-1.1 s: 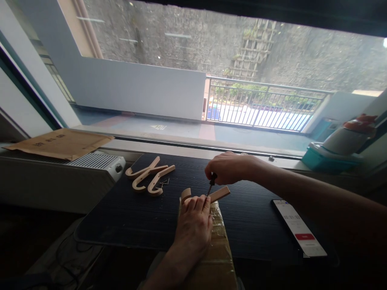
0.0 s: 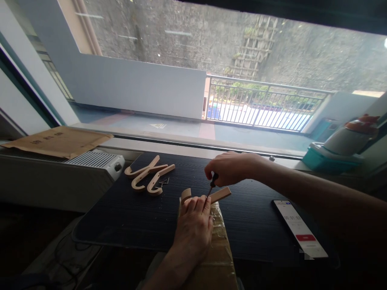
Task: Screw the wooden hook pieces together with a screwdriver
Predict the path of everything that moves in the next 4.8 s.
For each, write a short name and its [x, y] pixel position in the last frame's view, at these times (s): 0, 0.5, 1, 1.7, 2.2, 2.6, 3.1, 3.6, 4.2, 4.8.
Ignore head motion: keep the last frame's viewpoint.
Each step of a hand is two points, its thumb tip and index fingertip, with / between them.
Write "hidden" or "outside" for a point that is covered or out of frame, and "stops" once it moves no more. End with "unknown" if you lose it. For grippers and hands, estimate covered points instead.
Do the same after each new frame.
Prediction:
black-handled screwdriver: [213, 181] [210, 186] [211, 186] [212, 186] [211, 187] [212, 190] [213, 189] [214, 187] [213, 186] [214, 184]
right hand: [218, 186]/[211, 182] [210, 186]/[213, 182] [210, 182]/[217, 184] [210, 181]/[217, 187] [214, 187]/[218, 191] [215, 192]/[218, 197] [216, 191]/[218, 196] [217, 186]/[220, 190] [218, 188]/[216, 192] [219, 187]/[214, 184]

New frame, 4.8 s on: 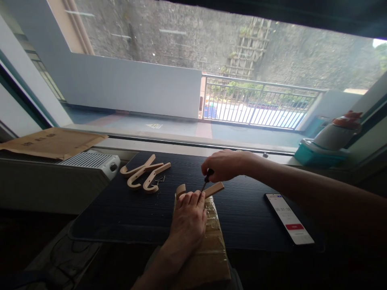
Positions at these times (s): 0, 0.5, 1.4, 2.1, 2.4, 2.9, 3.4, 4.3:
right hand: [211, 180]/[207, 179] [202, 180]/[207, 179] [206, 180]/[204, 181] [205, 181]/[210, 180] [212, 180]/[205, 181] [205, 181]/[206, 177] [202, 178]/[208, 179] [210, 178]/[205, 181]

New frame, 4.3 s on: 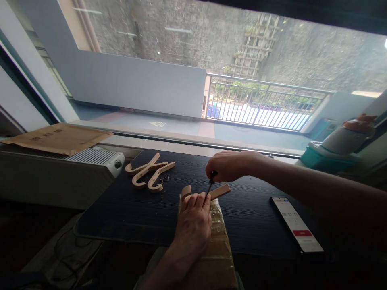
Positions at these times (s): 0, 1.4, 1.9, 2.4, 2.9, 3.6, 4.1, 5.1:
black-handled screwdriver: [212, 180] [208, 183] [210, 183] [213, 182] [236, 178] [230, 198] [244, 178] [220, 183]
curved wooden hook piece: [210, 194] [210, 195] [211, 195] [210, 195] [206, 198] [208, 203] [212, 208] [212, 199]
left hand: [209, 211]/[212, 195] [209, 211]/[211, 195] [209, 212]/[212, 195] [208, 212]/[212, 196] [200, 224]/[207, 210] [196, 218]/[188, 194] [191, 217]/[197, 207] [219, 226]/[215, 201]
right hand: [218, 180]/[211, 183] [213, 182]/[210, 185] [215, 180]/[210, 184] [214, 181]/[217, 181] [233, 187]/[230, 183] [219, 203]/[217, 197] [245, 185]/[241, 178] [223, 181]/[221, 183]

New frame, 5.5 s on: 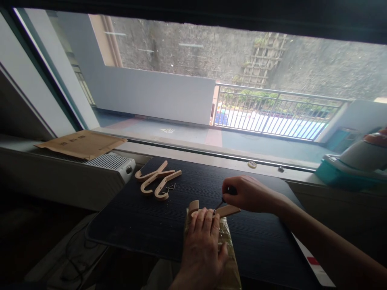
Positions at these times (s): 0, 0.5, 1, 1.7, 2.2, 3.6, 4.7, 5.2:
black-handled screwdriver: [224, 198] [222, 200] [219, 197] [218, 196] [218, 196] [218, 193] [219, 195] [220, 196]
right hand: [226, 197]/[225, 199] [225, 197]/[223, 198] [222, 199]/[218, 195] [223, 194]/[218, 195] [217, 194]/[217, 192] [218, 188]/[217, 188] [218, 190]/[219, 191] [222, 192]/[218, 194]

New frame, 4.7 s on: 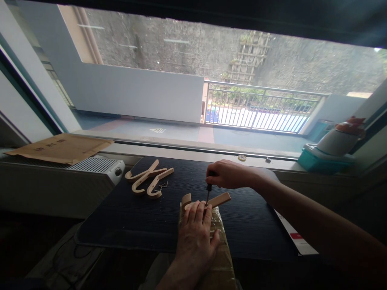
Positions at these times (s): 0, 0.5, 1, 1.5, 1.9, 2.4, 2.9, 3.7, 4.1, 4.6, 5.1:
right hand: [207, 182]/[209, 183] [211, 183]/[208, 186] [212, 183]/[208, 183] [210, 187]/[208, 189] [210, 187]/[208, 189] [213, 186]/[209, 190] [210, 187]/[207, 189] [208, 186]/[208, 186] [212, 189]/[208, 190] [210, 185]/[211, 187] [214, 187]/[211, 188]

